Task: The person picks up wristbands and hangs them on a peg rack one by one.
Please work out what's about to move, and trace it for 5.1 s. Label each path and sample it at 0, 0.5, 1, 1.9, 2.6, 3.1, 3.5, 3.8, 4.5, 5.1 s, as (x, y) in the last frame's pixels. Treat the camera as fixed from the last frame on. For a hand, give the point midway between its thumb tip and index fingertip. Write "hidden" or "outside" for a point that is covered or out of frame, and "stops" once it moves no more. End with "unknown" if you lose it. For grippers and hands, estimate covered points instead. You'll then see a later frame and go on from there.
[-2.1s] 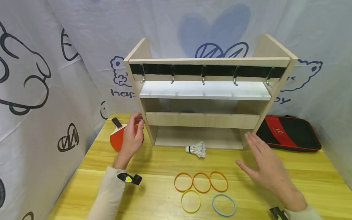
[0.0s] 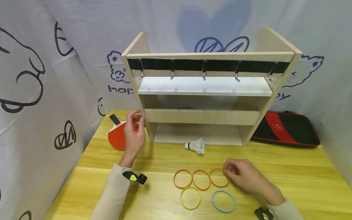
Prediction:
orange wristband: (219, 178) (221, 174) (226, 151) (253, 100) (273, 85) (268, 91) stops
right hand: (219, 168) (221, 165) (228, 148) (259, 104) (276, 93) (269, 99) (261, 107) (244, 117) (216, 142) (199, 158)

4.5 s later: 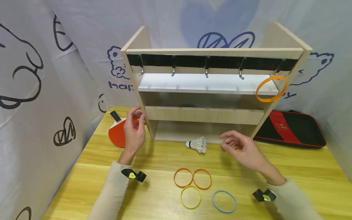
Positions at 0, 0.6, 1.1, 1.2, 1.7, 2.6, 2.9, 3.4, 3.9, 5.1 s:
orange wristband: (202, 179) (202, 179) (202, 179) (202, 179) (203, 180) (208, 173) (209, 156) (231, 127) (243, 102) (238, 89)
right hand: (217, 141) (200, 158) (199, 164) (199, 165) (204, 170) (208, 162) (213, 147) (237, 123) (253, 99) (247, 96)

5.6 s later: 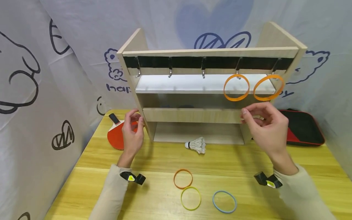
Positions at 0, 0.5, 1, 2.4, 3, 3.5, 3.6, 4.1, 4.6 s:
orange wristband: (183, 179) (183, 179) (183, 179) (183, 179) (183, 179) (184, 178) (184, 178) (187, 169) (189, 145)
right hand: (239, 111) (228, 127) (216, 139) (188, 164) (186, 169) (187, 168) (188, 168) (190, 159) (195, 140)

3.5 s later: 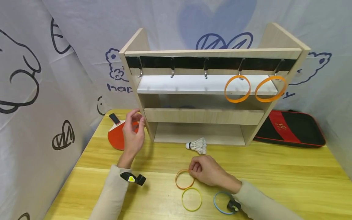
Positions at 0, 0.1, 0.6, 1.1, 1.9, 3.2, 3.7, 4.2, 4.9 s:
orange wristband: (185, 179) (185, 179) (188, 169) (191, 145) (199, 104) (210, 85) (205, 86) stops
right hand: (188, 169) (189, 168) (191, 159) (197, 140) (211, 106) (220, 90) (214, 101) (213, 126) (210, 157)

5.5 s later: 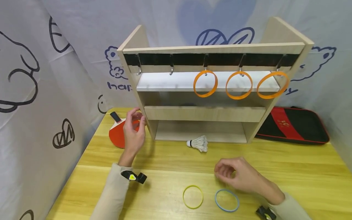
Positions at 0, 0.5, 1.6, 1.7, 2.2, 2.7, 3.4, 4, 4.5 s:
blue wristband: (227, 200) (227, 200) (213, 171) (213, 169) (206, 151) (197, 140) (182, 118) (173, 96) (172, 81)
right hand: (212, 172) (219, 179) (216, 165) (216, 160) (209, 143) (204, 134) (194, 116) (185, 95) (182, 84)

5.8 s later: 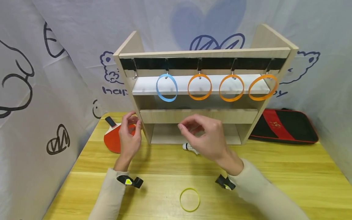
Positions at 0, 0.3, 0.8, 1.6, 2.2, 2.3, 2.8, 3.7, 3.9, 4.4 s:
yellow wristband: (190, 200) (190, 200) (190, 200) (190, 200) (190, 199) (191, 199) (192, 195) (186, 181) (183, 177) (173, 159)
right hand: (180, 126) (184, 136) (188, 155) (190, 178) (193, 186) (194, 186) (193, 182) (187, 168) (185, 164) (178, 151)

